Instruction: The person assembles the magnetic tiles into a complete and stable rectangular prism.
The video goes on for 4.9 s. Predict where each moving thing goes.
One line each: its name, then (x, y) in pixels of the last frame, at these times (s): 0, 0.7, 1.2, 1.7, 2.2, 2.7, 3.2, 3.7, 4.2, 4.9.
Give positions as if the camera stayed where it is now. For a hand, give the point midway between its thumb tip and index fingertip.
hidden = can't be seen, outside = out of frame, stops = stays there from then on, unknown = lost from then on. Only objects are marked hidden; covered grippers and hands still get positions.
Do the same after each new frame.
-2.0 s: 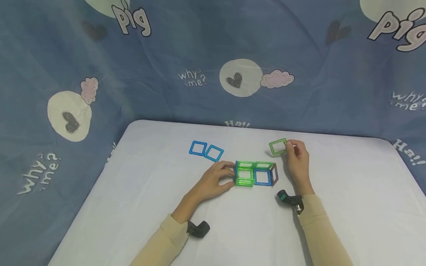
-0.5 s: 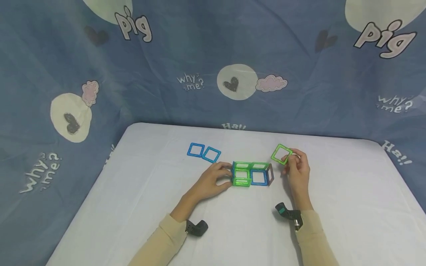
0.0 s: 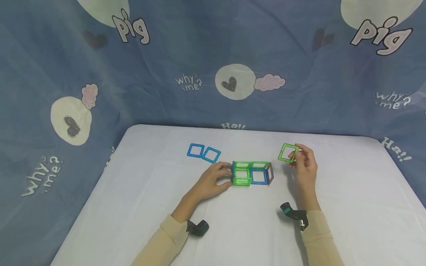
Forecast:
green square magnetic tile: (288, 153) (282, 153) (273, 160) (268, 167) (265, 170) (264, 173) (264, 175) (264, 176) (263, 177) (261, 179)
right hand: (289, 148) (282, 147) (273, 153) (265, 160) (261, 164) (259, 167) (257, 169) (257, 171) (256, 172) (253, 174)

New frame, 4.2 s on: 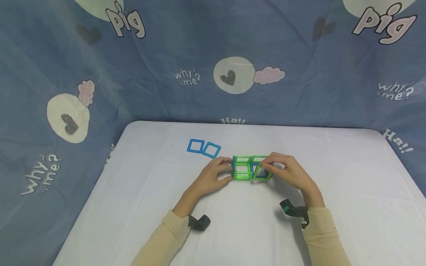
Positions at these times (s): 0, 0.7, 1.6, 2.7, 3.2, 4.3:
right hand: (256, 167) (253, 169) (252, 171) (249, 172) (242, 174) (251, 163)

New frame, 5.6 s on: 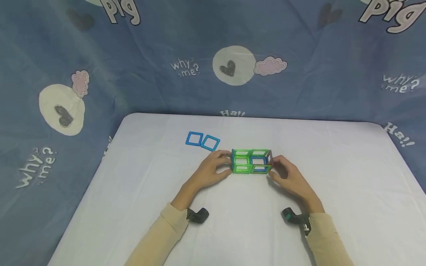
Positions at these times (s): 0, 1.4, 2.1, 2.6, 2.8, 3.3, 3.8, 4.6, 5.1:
light blue square magnetic tile: (210, 143) (211, 144) (214, 148) (216, 148) (219, 147) (218, 143) (225, 145) (240, 149) (251, 148)
left hand: (225, 168) (207, 151) (209, 154) (211, 153) (212, 151) (212, 147) (218, 148) (232, 155) (244, 156)

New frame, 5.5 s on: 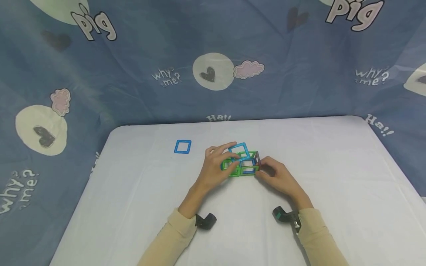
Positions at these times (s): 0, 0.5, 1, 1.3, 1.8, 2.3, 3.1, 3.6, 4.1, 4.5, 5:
light blue square magnetic tile: (240, 152) (245, 154) (249, 155) stops
left hand: (233, 160) (239, 159) (242, 162) (243, 163) (243, 164) (243, 164) (241, 164) (243, 163) (239, 155) (215, 143) (186, 139)

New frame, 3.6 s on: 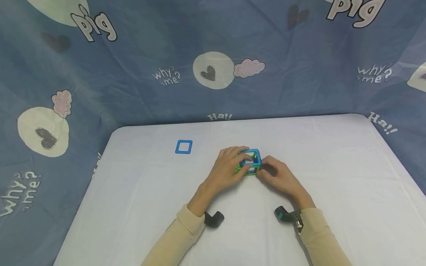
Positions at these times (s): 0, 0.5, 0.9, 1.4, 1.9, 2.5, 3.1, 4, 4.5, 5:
darker blue square magnetic tile: (184, 147) (184, 147) (184, 147) (184, 147) (185, 147) (185, 147) (188, 145) (196, 141) (211, 146) (230, 157)
left hand: (244, 163) (240, 155) (216, 142) (187, 139) (183, 141) (183, 141) (186, 139) (194, 140) (209, 147) (228, 161)

